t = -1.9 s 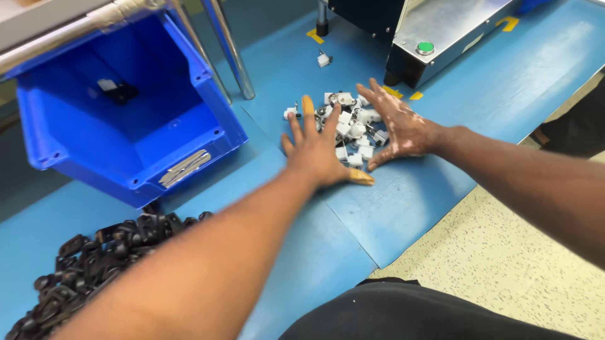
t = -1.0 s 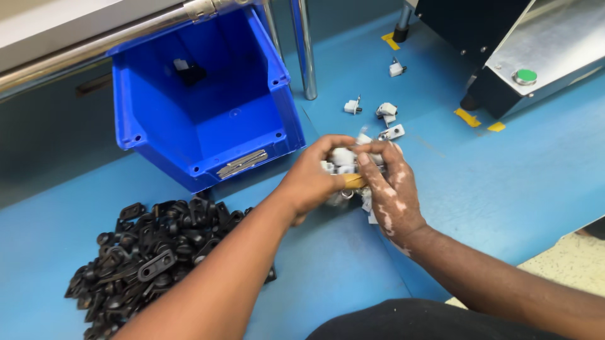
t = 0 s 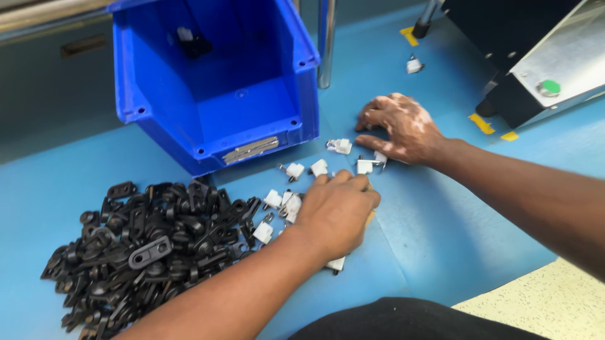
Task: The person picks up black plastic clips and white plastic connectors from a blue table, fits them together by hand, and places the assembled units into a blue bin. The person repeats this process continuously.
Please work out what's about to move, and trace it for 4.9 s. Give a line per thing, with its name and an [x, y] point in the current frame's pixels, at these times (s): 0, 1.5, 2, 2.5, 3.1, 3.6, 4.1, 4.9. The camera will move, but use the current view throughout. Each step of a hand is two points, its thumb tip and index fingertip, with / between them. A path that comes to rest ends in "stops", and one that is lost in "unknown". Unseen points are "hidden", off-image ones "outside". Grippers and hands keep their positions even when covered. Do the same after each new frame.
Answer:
bunch of white plastic connectors: [307, 198] [298, 218] [289, 245] [278, 239] [255, 241] stops
white plastic connector: [414, 65] [344, 163] hidden hidden hidden hidden hidden hidden
white plastic connector: hidden hidden hidden hidden [311, 276] [303, 270] [312, 257] [236, 308]
left hand: [361, 215]/[372, 208] [297, 227]/[304, 199] [257, 334]/[243, 302] outside outside outside/[127, 324] outside/[143, 316] outside
right hand: [360, 143]/[364, 128] [338, 145]/[340, 159] [301, 277]/[302, 211] [277, 264]/[297, 199] [311, 303]/[318, 270] [296, 287]/[309, 265] [300, 275]/[313, 253] [251, 329]/[231, 300]

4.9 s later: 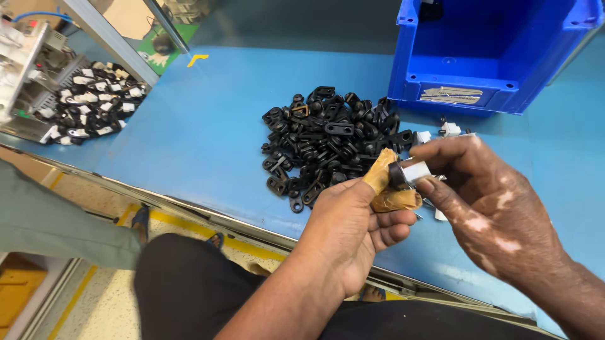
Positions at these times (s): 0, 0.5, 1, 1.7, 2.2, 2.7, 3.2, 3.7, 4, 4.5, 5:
black plastic clip: [396, 176] [398, 168] [437, 110] [435, 90] [443, 42] [452, 22] [462, 1] [483, 38] [459, 91] [431, 35] hidden
white plastic connector: [416, 172] [417, 164] [460, 97] [450, 59] [464, 24] [488, 30] [484, 19] [469, 66] [490, 77] [433, 43] hidden
left hand: [376, 174]/[396, 185] [380, 159]/[399, 169] [429, 122]/[442, 84] [423, 52]/[423, 32] [406, 20]/outside [422, 17]/[419, 12] [427, 15]/outside [444, 32]/[446, 16] [445, 64]/[447, 56] [338, 117]/[337, 97] [353, 131]/[366, 114]
right hand: [421, 189]/[416, 166] [437, 173]/[424, 154] [463, 112]/[462, 100] [432, 68]/[464, 42] [424, 33]/[459, 7] [434, 24]/[449, 17] [442, 19]/outside [436, 71]/[489, 40] [443, 91]/[491, 59] [453, 105]/[459, 93] [408, 129]/[408, 110]

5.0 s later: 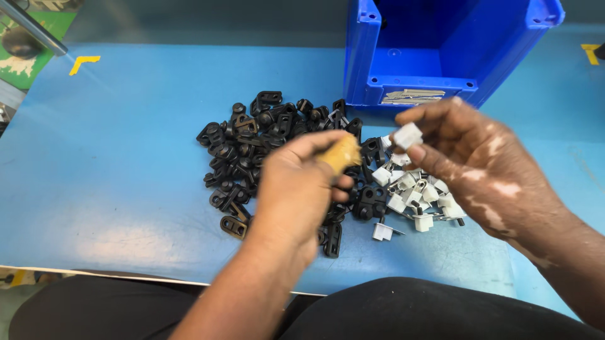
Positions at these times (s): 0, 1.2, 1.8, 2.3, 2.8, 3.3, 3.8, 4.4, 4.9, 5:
black plastic clip: [352, 161] [370, 158] [389, 117] [408, 140] [417, 99] [425, 92] [433, 84] [441, 107] [441, 210] [447, 58]
white plastic connector: [407, 136] [389, 145] [410, 100] [443, 103] [486, 96] [454, 95] [455, 112] [451, 130] [454, 220] [456, 73]
left hand: [336, 163]/[347, 140] [345, 151]/[361, 145] [373, 123]/[357, 85] [403, 117]/[398, 84] [399, 82]/[391, 65] [382, 109]/[383, 65] [404, 64]/[403, 41] [397, 87]/[408, 67] [320, 149]/[326, 125] [322, 174]/[322, 159]
right hand: [403, 157]/[396, 131] [397, 155]/[386, 129] [413, 123]/[422, 76] [419, 127]/[467, 65] [438, 119]/[456, 96] [430, 113]/[447, 82] [435, 151]/[489, 82] [421, 171]/[490, 105] [465, 74]/[454, 69] [484, 68]/[479, 60]

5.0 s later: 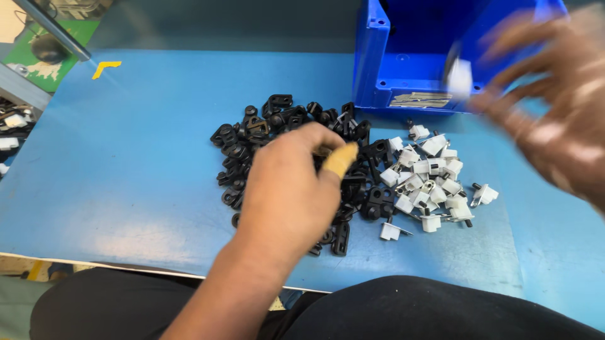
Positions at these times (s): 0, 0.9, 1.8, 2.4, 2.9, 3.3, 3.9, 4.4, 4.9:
black plastic clip: [324, 154] [345, 135] [403, 129] [434, 159] [415, 117] [427, 112] [439, 91] [456, 89] [474, 86]
white plastic connector: hidden [428, 163] [431, 132] [434, 117] [440, 103] [464, 97] [493, 75] [500, 76] [500, 107]
left hand: [331, 174]/[331, 160] [334, 147]/[345, 106] [377, 130]/[397, 159] [399, 158]/[412, 121] [379, 146]/[384, 91] [411, 95]/[419, 61] [407, 68]/[401, 63] [441, 73]/[422, 41] [458, 58]/[450, 31]
right hand: [486, 74]/[482, 66] [412, 184]/[411, 167] [439, 150]/[443, 120] [446, 128]/[444, 108] [447, 125]/[482, 77] [446, 118]/[492, 68] [464, 104]/[500, 61] [481, 91]/[507, 66] [457, 133]/[513, 79]

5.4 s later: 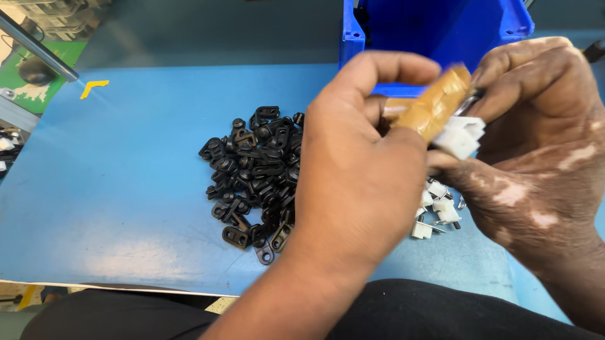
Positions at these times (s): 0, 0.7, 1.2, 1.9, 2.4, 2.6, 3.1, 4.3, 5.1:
black plastic clip: [468, 102] [385, 40] stops
white plastic connector: [459, 136] [376, 42] stops
black plastic clip: hidden hidden [379, 199] [383, 263] [384, 193] [379, 185] [390, 163] [412, 137] [424, 80]
white plastic connector: hidden hidden hidden [440, 168] [402, 157] [406, 147] [403, 144] [456, 111] [472, 100]
left hand: [422, 118]/[436, 66] [353, 186]/[345, 164] [368, 177]/[365, 185] [363, 282]/[384, 257] [366, 170]/[391, 164] [355, 170]/[373, 166] [366, 160]/[379, 158] [381, 132]/[374, 108] [396, 97]/[378, 67]
right hand: [424, 165]/[493, 114] [441, 144]/[456, 97] [403, 197]/[401, 190] [441, 185]/[435, 155] [408, 179]/[407, 146] [415, 172]/[417, 139] [410, 157]/[406, 139] [431, 141]/[472, 80] [419, 98]/[444, 66]

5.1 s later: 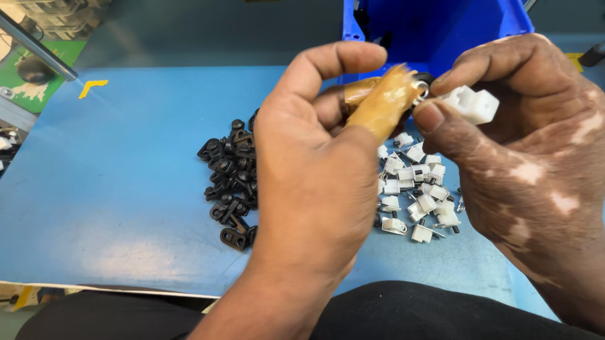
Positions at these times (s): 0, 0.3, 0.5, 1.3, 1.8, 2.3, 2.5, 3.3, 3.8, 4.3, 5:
black plastic clip: [423, 85] [395, 141] [405, 146] [434, 164] [398, 23] hidden hidden hidden hidden hidden hidden
white plastic connector: [471, 105] [421, 135] [425, 144] [453, 175] [400, 29] hidden hidden hidden hidden hidden hidden
black plastic clip: hidden hidden hidden hidden [367, 169] [366, 172] [379, 171] [406, 147] [399, 127] [425, 140] [432, 116]
white plastic connector: [393, 226] [393, 226] [393, 226] [393, 226] [392, 222] [382, 160] [394, 146] [403, 105] [431, 105] hidden [509, 100]
left hand: [394, 102]/[377, 71] [394, 95]/[382, 72] [397, 101]/[390, 84] [353, 227]/[352, 201] [345, 197]/[357, 160] [353, 173]/[372, 163] [352, 179]/[374, 147] [377, 127]/[379, 110] [375, 127]/[376, 83] [399, 109]/[387, 68] [408, 105]/[376, 40]
right hand: [417, 103]/[443, 72] [413, 156]/[441, 109] [393, 173]/[437, 113] [449, 188]/[438, 153] [401, 231]/[396, 211] [393, 179]/[394, 159] [397, 164]/[398, 148] [409, 117]/[399, 97] [416, 126]/[452, 70] [423, 120]/[465, 53] [442, 129]/[461, 105]

